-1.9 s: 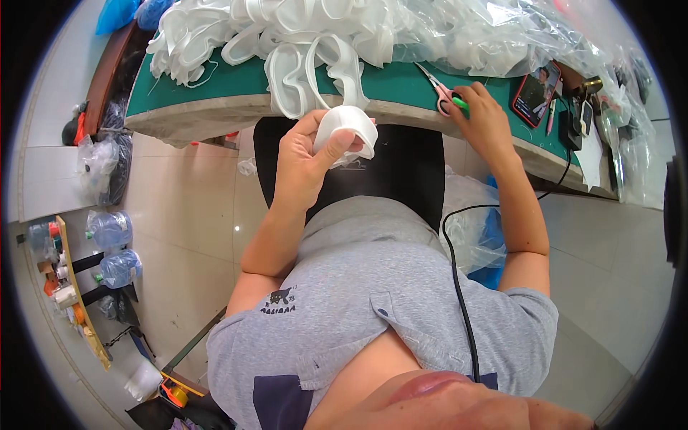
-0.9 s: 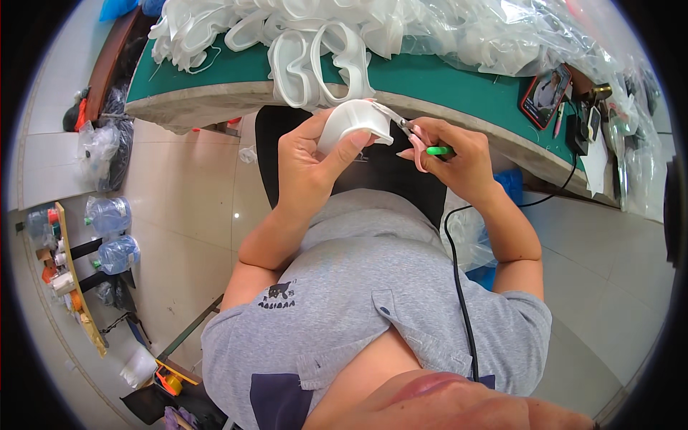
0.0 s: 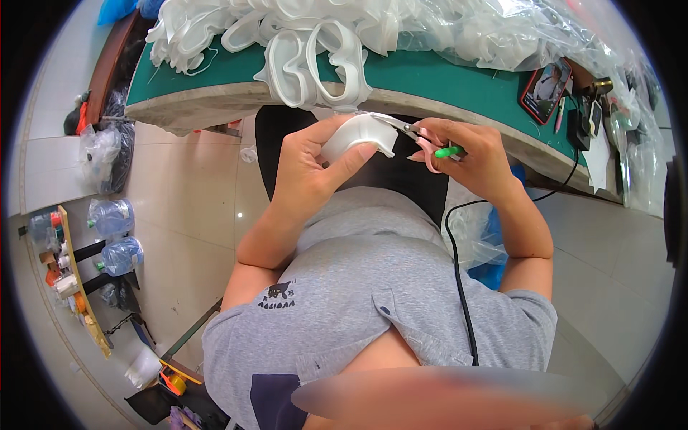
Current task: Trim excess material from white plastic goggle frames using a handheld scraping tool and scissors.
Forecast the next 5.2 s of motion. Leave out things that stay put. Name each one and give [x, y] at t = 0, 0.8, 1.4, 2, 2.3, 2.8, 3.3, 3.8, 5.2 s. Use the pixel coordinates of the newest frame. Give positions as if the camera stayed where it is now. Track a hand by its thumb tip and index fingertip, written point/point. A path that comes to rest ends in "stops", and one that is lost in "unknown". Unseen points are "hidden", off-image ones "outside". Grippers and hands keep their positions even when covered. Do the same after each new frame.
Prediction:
green-handled scraping tool: [448, 152] [455, 158] [453, 163] [460, 149] [454, 149] [448, 151] [450, 150] [453, 142] [448, 134]
pink-handled scissors: [417, 137] [422, 145] [418, 152] [425, 132] [421, 134] [415, 133] [416, 135] [419, 126] [420, 115]
white plastic goggle frame: [358, 135] [367, 154] [366, 171] [366, 162] [357, 132] [360, 137] [361, 146] [354, 127] [361, 134]
left hand: [372, 149]/[372, 125] [379, 166]/[381, 145] [379, 181]/[389, 161] [381, 176]/[390, 156] [373, 148]/[376, 120] [371, 151]/[373, 122] [371, 158]/[374, 130] [366, 138]/[368, 110] [338, 119]/[364, 97]
right hand: [432, 151]/[422, 123] [437, 160]/[426, 136] [439, 164]/[425, 142] [445, 154]/[428, 129] [438, 149]/[426, 124] [431, 147]/[420, 124] [434, 147]/[422, 123] [437, 139]/[428, 116] [428, 129]/[424, 110]

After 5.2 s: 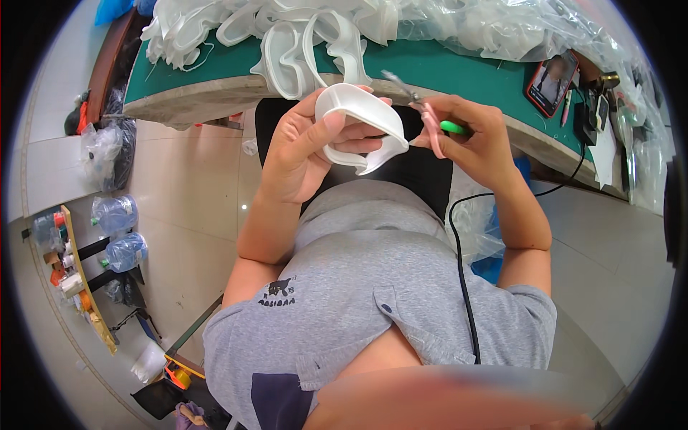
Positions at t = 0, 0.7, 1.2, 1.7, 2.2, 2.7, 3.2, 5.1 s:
green-handled scraping tool: [451, 127] [432, 130] [579, 216] [512, 224] [520, 129] [347, 107] [439, 62] [395, 33]
pink-handled scissors: [423, 107] [455, 73] stops
white plastic goggle frame: [360, 128] [387, 133] [554, 191] hidden hidden hidden hidden hidden
white plastic goggle frame: [284, 61] [284, 61] [284, 61] [284, 61] [284, 61] [280, 68] [302, 71] [317, 82]
white plastic goggle frame: [334, 49] [334, 49] [334, 49] [334, 49] [334, 49] [331, 71] [351, 67] [352, 76]
left hand: [336, 113]/[363, 89] [351, 107]/[385, 101] [238, 84]/[249, 68] [236, 80]/[239, 75] [290, 90]/[285, 107] [231, 68]/[273, 62] [298, 44]/[303, 37] [318, 80]/[318, 39]
right hand: [431, 122]/[426, 101] [421, 157]/[412, 127] [567, 209]/[559, 214] [508, 228]/[509, 230] [497, 130]/[497, 132] [358, 111]/[350, 98] [412, 64]/[401, 69] [355, 27]/[354, 23]

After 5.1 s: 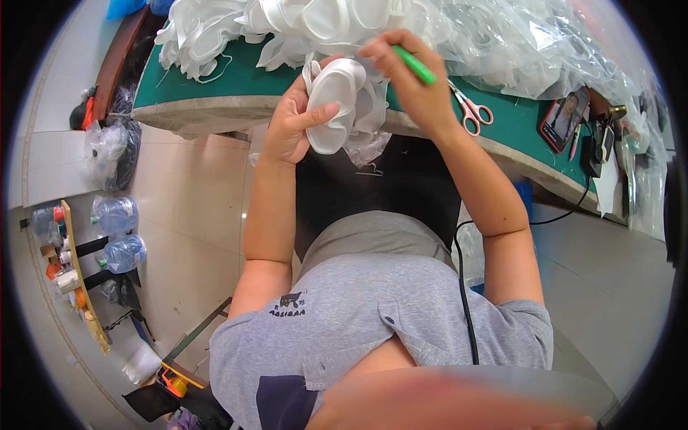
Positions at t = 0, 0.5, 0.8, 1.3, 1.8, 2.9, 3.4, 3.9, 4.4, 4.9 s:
green-handled scraping tool: [411, 62] [511, 227] [533, 149] [442, 151] [470, 174] [439, 166] [460, 167] [466, 171] [487, 130] [475, 140]
white plastic goggle frame: [333, 105] [411, 162] [455, 109] [400, 150] [388, 130] [374, 120] [388, 127] [387, 123] [407, 140] [415, 123]
white plastic goggle frame: [368, 102] [325, 105] stops
left hand: [336, 105]/[335, 62] [271, 84]/[278, 87] [283, 110]/[271, 97] [386, 140]/[398, 131] [381, 144]/[384, 123] [382, 142]/[376, 118] [384, 143]/[382, 119] [391, 140]/[389, 116] [388, 162]/[388, 122] [421, 186]/[402, 119]
right hand: [373, 54]/[372, 50] [458, 185]/[496, 187] [492, 124]/[512, 120] [418, 140]/[404, 108] [424, 160]/[428, 154] [398, 151]/[405, 139] [420, 147]/[423, 138] [426, 152]/[425, 143] [448, 119]/[445, 112] [437, 127]/[437, 120]

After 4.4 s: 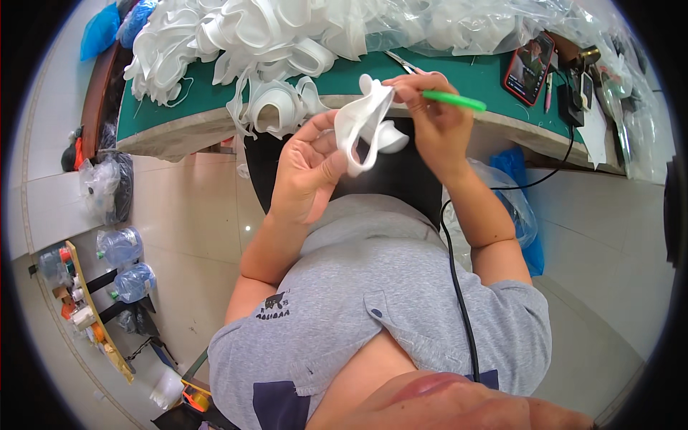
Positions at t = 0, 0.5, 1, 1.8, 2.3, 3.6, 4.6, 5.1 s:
green-handled scraping tool: [444, 98] [433, 111] [394, 159] [411, 143] [415, 145] [402, 150] [475, 117] [442, 96]
pink-handled scissors: [410, 68] [410, 68] [410, 68] [410, 68] [410, 68] [410, 68] [410, 68] [425, 75]
white plastic goggle frame: [365, 126] [370, 107] [343, 136] [374, 121] [358, 128] [356, 134] [352, 140] [367, 148]
left hand: [342, 151]/[341, 111] [380, 168]/[355, 105] [337, 133]/[343, 120] [375, 147]/[371, 136] [342, 129]/[348, 118] [342, 146]/[346, 105] [336, 140]/[351, 125] [349, 143]/[369, 131]
right hand: [399, 95]/[396, 89] [389, 105]/[388, 99] [360, 145]/[371, 137] [388, 107]/[408, 119] [374, 129]/[401, 131] [362, 134]/[389, 134] [451, 77]/[453, 62] [436, 91]/[436, 72]

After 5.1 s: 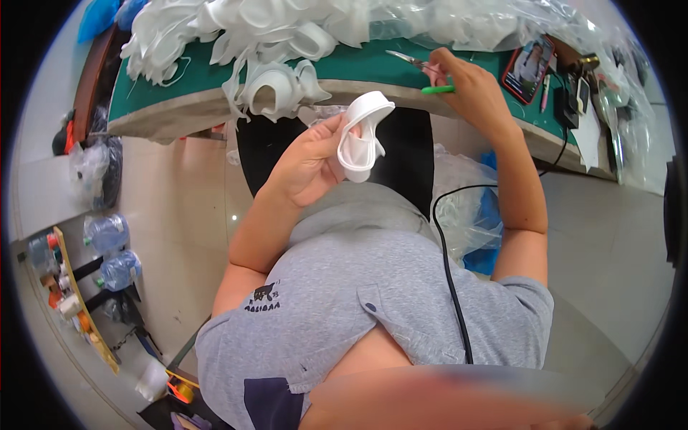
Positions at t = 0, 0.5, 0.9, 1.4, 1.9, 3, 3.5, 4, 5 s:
green-handled scraping tool: [439, 89] [454, 159] [448, 160] [437, 163] [443, 158] [456, 147] [390, 159] [456, 138] [402, 119]
pink-handled scissors: [424, 67] [417, 136] [412, 134] [401, 137] [407, 134] [418, 118] [379, 173] [464, 154] [383, 110]
white plastic goggle frame: [362, 134] [340, 176] [337, 176] [333, 174] [337, 171] [340, 162] [334, 136] [312, 124] [327, 165]
left hand: [345, 128]/[366, 117] [343, 141]/[375, 128] [343, 142]/[374, 127] [346, 142]/[372, 126] [347, 128]/[370, 128] [340, 118]/[354, 118] [310, 92]/[316, 94] [285, 88]/[298, 84] [332, 130]/[337, 137]
right hand: [434, 84]/[434, 65] [443, 131]/[420, 109] [442, 130]/[415, 108] [430, 135]/[401, 109] [432, 129]/[412, 105] [426, 126]/[419, 100] [360, 181]/[364, 158] [457, 198]/[442, 162] [406, 108]/[376, 83]

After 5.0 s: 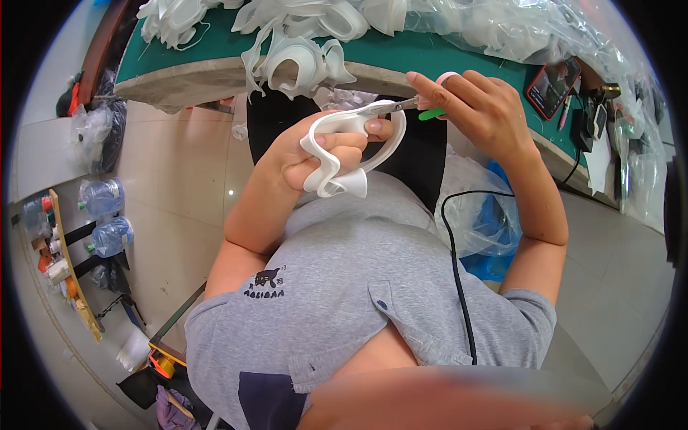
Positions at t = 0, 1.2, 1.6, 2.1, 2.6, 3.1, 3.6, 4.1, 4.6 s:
green-handled scraping tool: [432, 113] [428, 118] [432, 119] [427, 120] [470, 84] [403, 119] [461, 86] [473, 58] [470, 76]
pink-handled scissors: [415, 101] [414, 109] [418, 109] [414, 109] [458, 66] [456, 64] [456, 64] [456, 64] [458, 70]
white plastic goggle frame: [350, 148] [354, 146] [356, 148] [355, 147] [354, 152] [358, 132] [405, 112] [375, 130] [362, 144]
left hand: [360, 113]/[365, 120] [358, 110]/[380, 121] [360, 112]/[383, 122] [362, 112]/[378, 122] [358, 103]/[375, 114] [345, 79]/[360, 95] [387, 111]/[406, 106] [378, 103]/[383, 99] [384, 101]/[389, 106]
right hand: [436, 103]/[413, 72] [432, 115]/[410, 81] [433, 113]/[412, 83] [435, 113]/[410, 82] [467, 81]/[469, 65] [391, 138]/[395, 96] [436, 84]/[436, 84] [472, 64]/[477, 52] [473, 84]/[471, 65]

